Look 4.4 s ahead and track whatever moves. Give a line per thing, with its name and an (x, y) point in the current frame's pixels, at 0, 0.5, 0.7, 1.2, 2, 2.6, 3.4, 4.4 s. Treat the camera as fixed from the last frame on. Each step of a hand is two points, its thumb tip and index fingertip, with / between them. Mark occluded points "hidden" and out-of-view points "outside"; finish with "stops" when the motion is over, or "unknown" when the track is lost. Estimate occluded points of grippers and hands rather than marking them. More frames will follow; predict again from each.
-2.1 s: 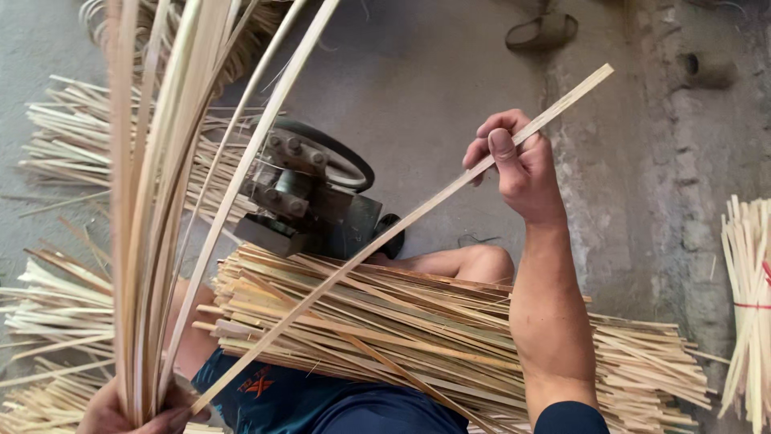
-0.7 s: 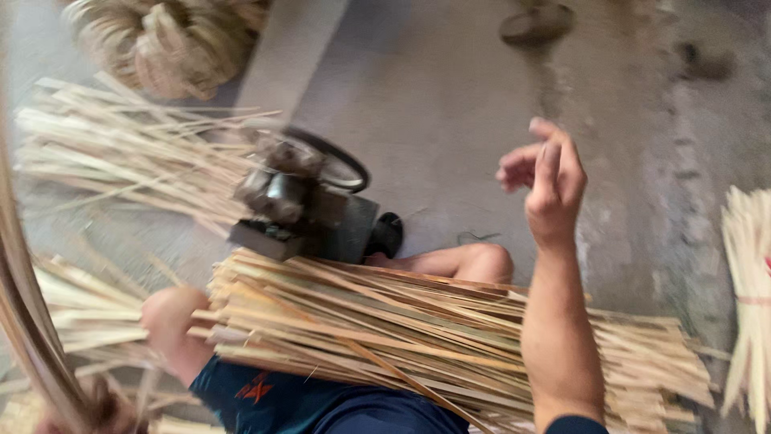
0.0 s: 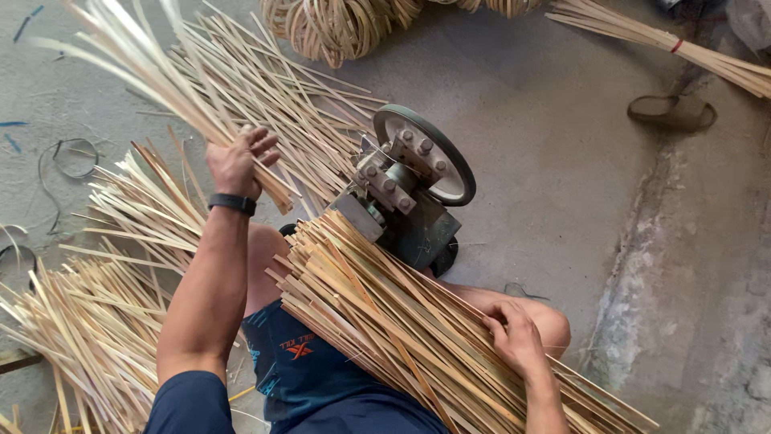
bunch of split bamboo strips: (175, 90) (222, 79) (246, 80) (296, 95) (300, 98) (289, 104) (314, 104) (301, 103)
thin bamboo strip: hidden (551, 351) (563, 343) (482, 263) hidden hidden hidden hidden
dark bamboo strip: hidden hidden hidden hidden hidden (580, 343) (316, 106) hidden
left hand: (248, 126)/(238, 130) (275, 113)/(274, 114) (294, 114)/(288, 110) (343, 126)/(334, 121) (325, 107)/(327, 107) (327, 115)/(317, 106) (343, 124)/(340, 118) (339, 120)/(336, 118)
right hand: (489, 319)/(491, 311) (551, 352)/(546, 339) (586, 361)/(590, 353) (515, 309)/(521, 298) (499, 332)/(494, 321) (550, 316)/(552, 305) (484, 347)/(484, 340) (449, 322)/(452, 314)

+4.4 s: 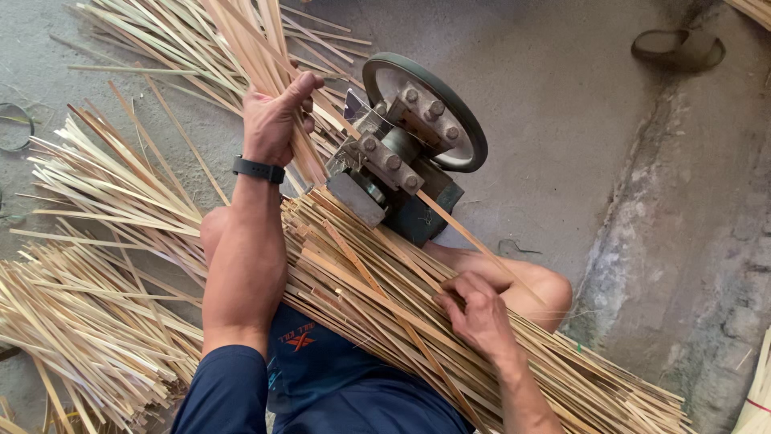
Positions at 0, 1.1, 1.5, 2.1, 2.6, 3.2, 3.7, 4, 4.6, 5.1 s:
bunch of split bamboo strips: (259, 54) (236, 48) (260, 50) (253, 50) (230, 47) (269, 50) (216, 42) (222, 44) (266, 50) (264, 52)
thin bamboo strip: hidden (562, 306) (447, 215) hidden hidden hidden hidden hidden hidden hidden
thin bamboo strip: hidden hidden hidden (557, 313) (487, 246) (294, 50) hidden hidden hidden hidden
thin bamboo strip: hidden hidden hidden hidden hidden hidden hidden (573, 306) (430, 202) hidden
left hand: (308, 76)/(304, 73) (279, 68)/(270, 57) (316, 82)/(297, 67) (290, 67)/(283, 59) (273, 69)/(259, 50) (313, 76)/(311, 70) (267, 64)/(253, 55) (274, 65)/(254, 45) (315, 80)/(302, 65) (301, 68)/(295, 58)
right hand: (440, 296)/(443, 287) (521, 277)/(518, 267) (455, 311)/(461, 295) (547, 299)/(543, 296) (498, 268)/(502, 251) (459, 326)/(463, 312) (528, 319)/(527, 308) (570, 307)/(571, 295) (448, 333)/(453, 313) (468, 342)/(466, 332)

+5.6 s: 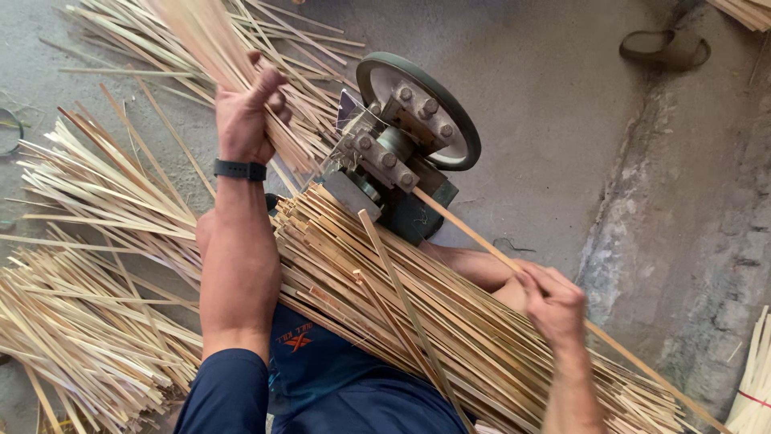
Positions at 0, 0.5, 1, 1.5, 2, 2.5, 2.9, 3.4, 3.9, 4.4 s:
bunch of split bamboo strips: (223, 54) (257, 55) (255, 57) (216, 55) (243, 58) (226, 56) (213, 55) (250, 53) (253, 57) (204, 52)
thin bamboo strip: (566, 309) (416, 196) hidden hidden hidden hidden hidden hidden hidden hidden
thin bamboo strip: (416, 319) (416, 319) (529, 305) (481, 249) (319, 113) hidden hidden hidden hidden hidden
orange-brown bamboo strip: (410, 344) (410, 344) (410, 344) (410, 344) (413, 353) (493, 338) (542, 296) (429, 210) (257, 66) hidden
left hand: (267, 67)/(257, 53) (304, 86)/(288, 68) (291, 79)/(284, 68) (257, 70)/(257, 71) (290, 82)/(278, 65) (269, 69)/(263, 60) (257, 68)/(244, 52) (301, 91)/(288, 76) (298, 83)/(286, 69) (244, 63)/(248, 64)
right hand: (520, 273)/(521, 259) (425, 353)/(428, 329) (521, 304)/(520, 292) (465, 259)/(471, 235) (417, 373)/(423, 355) (454, 328)/(455, 312) (505, 269)/(500, 263) (455, 256)/(465, 237) (450, 307)/(453, 298) (474, 315)/(477, 304)

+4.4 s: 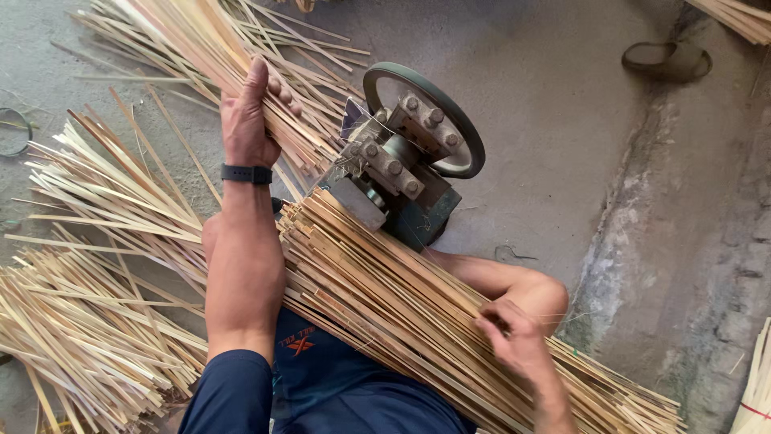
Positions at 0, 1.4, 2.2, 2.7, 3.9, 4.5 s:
bunch of split bamboo strips: (219, 54) (257, 54) (220, 52) (249, 53) (215, 54) (259, 55)
thin bamboo strip: hidden hidden (552, 322) (471, 240) hidden hidden
thin bamboo strip: hidden hidden hidden hidden (482, 255) (278, 61)
left hand: (258, 66)/(262, 67) (302, 81)/(293, 66) (258, 71)/(258, 58) (300, 88)/(280, 67) (268, 76)/(254, 64) (307, 85)/(288, 60)
right hand: (478, 322)/(480, 311) (472, 322)/(476, 310) (532, 313)/(531, 301) (477, 269)/(481, 251) (497, 286)/(503, 271) (472, 312)/(475, 303)

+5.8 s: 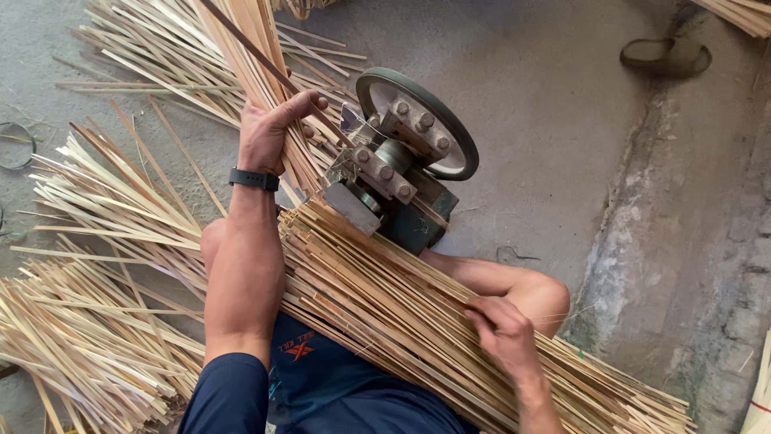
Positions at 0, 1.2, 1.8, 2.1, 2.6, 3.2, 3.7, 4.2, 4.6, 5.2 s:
bunch of split bamboo strips: (259, 60) (261, 64) (235, 62) (242, 60) (265, 65) (212, 60) (250, 62) (263, 65) (227, 58) (241, 61)
thin bamboo strip: hidden hidden (562, 313) (486, 256) (317, 109) hidden hidden hidden hidden hidden
thin bamboo strip: hidden hidden hidden hidden hidden (563, 319) (470, 243) (303, 99) hidden hidden
thin bamboo strip: hidden hidden hidden hidden hidden hidden hidden hidden (525, 316) (569, 312)
left hand: (305, 97)/(293, 78) (303, 95)/(295, 80) (274, 78)/(272, 74) (293, 94)/(280, 78) (304, 91)/(308, 86) (258, 75)/(254, 69) (300, 97)/(289, 76) (304, 91)/(306, 85) (264, 72)/(262, 70) (294, 96)/(280, 78)
right hand: (471, 312)/(472, 300) (460, 296)/(464, 287) (549, 306)/(554, 297) (487, 285)/(495, 263) (467, 305)/(470, 298) (552, 321)/(555, 306) (486, 294)/(488, 281) (477, 298)/(482, 286) (506, 309)/(505, 300) (552, 306)/(555, 293)

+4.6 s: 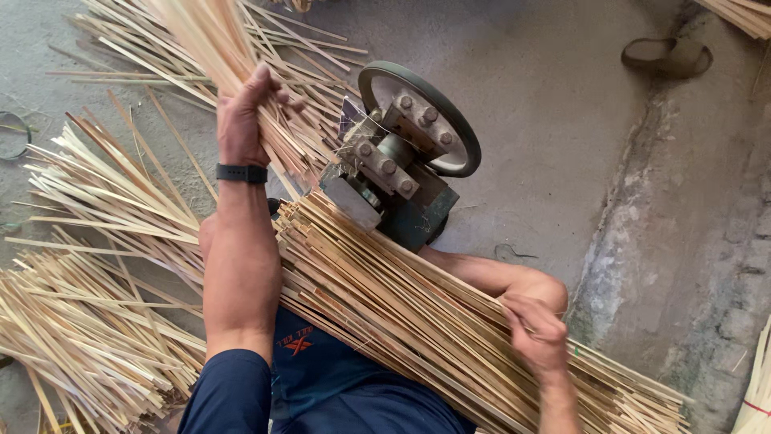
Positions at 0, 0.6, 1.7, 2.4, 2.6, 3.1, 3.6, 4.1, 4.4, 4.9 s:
bunch of split bamboo strips: (227, 54) (241, 57) (243, 57) (255, 57) (259, 60) (131, 81) (68, 248) (113, 252) (116, 213) (116, 213)
thin bamboo strip: (524, 316) (568, 311) hidden hidden hidden hidden hidden hidden hidden hidden
thin bamboo strip: hidden hidden (557, 311) (358, 142) (310, 88) hidden hidden hidden hidden hidden
left hand: (265, 69)/(263, 66) (295, 94)/(280, 75) (286, 77)/(281, 71) (309, 99)/(293, 76) (310, 96)/(296, 75) (191, 86)/(205, 82) (205, 276)/(190, 274) (246, 287)/(178, 292) (230, 281)/(172, 288) (189, 199)/(159, 186)
right hand: (505, 309)/(504, 299) (551, 306)/(554, 293) (547, 302)/(547, 297) (457, 305)/(464, 287) (457, 307)/(462, 287) (456, 310)/(459, 293) (465, 305)/(468, 289) (480, 294)/(479, 284) (475, 298)/(477, 288) (553, 313)/(556, 304)

